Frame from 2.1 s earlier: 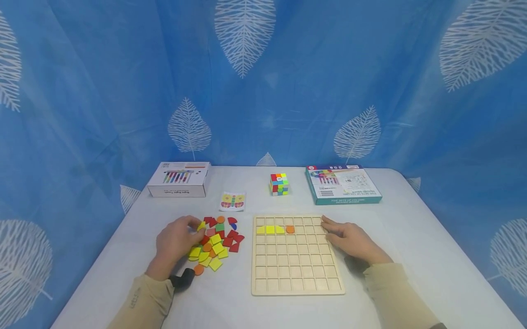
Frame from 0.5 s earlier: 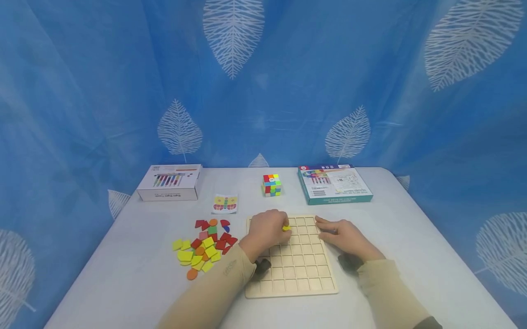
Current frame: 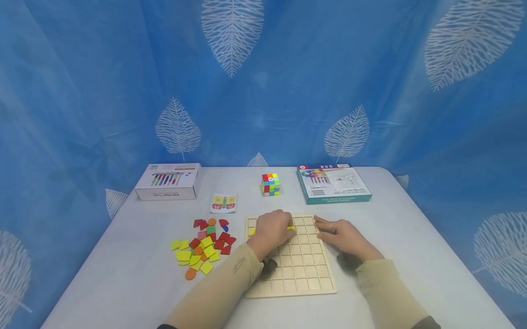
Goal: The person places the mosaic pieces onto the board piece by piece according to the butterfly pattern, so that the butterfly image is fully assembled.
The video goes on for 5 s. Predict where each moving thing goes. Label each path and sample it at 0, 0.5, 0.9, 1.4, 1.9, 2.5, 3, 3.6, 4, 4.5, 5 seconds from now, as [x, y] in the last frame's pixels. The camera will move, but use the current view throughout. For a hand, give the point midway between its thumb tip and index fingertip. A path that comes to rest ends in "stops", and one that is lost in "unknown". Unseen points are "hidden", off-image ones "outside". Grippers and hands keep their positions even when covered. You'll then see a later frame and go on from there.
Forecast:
left hand: [294, 232] [295, 234] [296, 234] [292, 236] [285, 229] [207, 222] [204, 241] stops

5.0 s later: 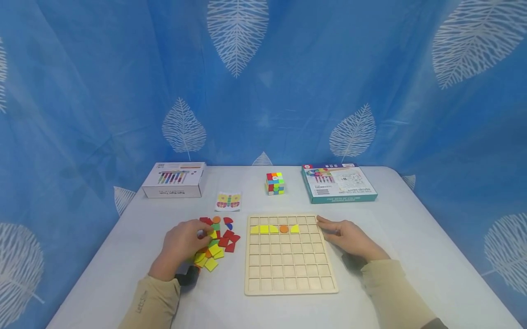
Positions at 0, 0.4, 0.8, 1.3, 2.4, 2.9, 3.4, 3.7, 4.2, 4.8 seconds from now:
yellow square mosaic tile: [213, 235] [221, 232] [245, 234] [272, 232] [306, 230] stops
left hand: [213, 239] [220, 237] [244, 239] [271, 236] [304, 233] [305, 233] [309, 229] [299, 229] [217, 237] [202, 258]

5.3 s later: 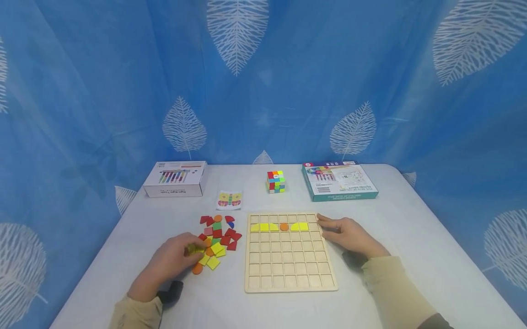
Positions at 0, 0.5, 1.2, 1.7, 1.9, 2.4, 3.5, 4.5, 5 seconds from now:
yellow mosaic tile: [202, 253] [201, 252] [204, 253] [206, 253] [209, 253] [213, 254] [258, 242] [311, 227] [315, 227]
left hand: [207, 255] [204, 256] [207, 255] [206, 255] [208, 256] [213, 258] [259, 245] [310, 229] [315, 230]

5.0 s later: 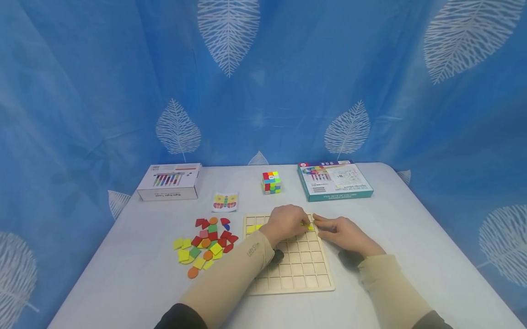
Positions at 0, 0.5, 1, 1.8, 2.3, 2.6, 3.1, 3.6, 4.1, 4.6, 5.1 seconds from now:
yellow square mosaic tile: [216, 248] [216, 248] [216, 248] [216, 248] [216, 248] [216, 248] [216, 247] [218, 242] [227, 243] [242, 247] [251, 241]
left hand: [311, 230] [312, 231] [307, 240] [218, 228] [191, 237] [212, 248] [218, 253] [218, 249] [227, 247] [243, 251] [251, 247]

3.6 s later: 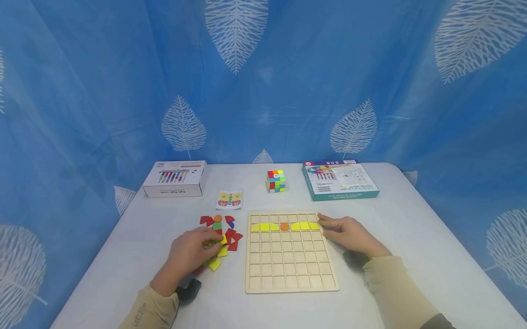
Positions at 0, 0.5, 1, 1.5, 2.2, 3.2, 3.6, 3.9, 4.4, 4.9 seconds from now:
yellow square mosaic tile: [223, 240] [232, 241] [247, 245] [256, 240] stops
left hand: [223, 247] [232, 245] [247, 249] [256, 245] [258, 245] [258, 249] [257, 249] [240, 236] [199, 224] [209, 240]

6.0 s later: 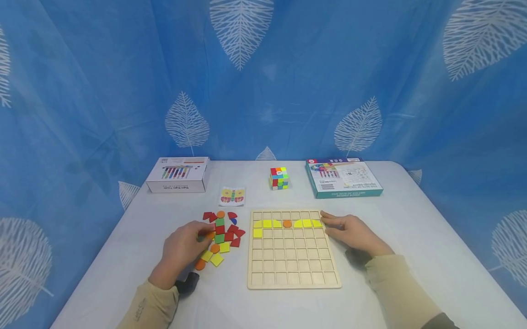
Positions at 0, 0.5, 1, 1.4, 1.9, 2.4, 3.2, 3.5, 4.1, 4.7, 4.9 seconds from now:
orange round mosaic tile: [212, 235] [212, 234] [212, 234] [218, 230] [244, 233] [269, 234] stops
left hand: [213, 238] [215, 239] [214, 238] [220, 230] [246, 233] [272, 235] [272, 239] [272, 241] [272, 243] [220, 238] [224, 251]

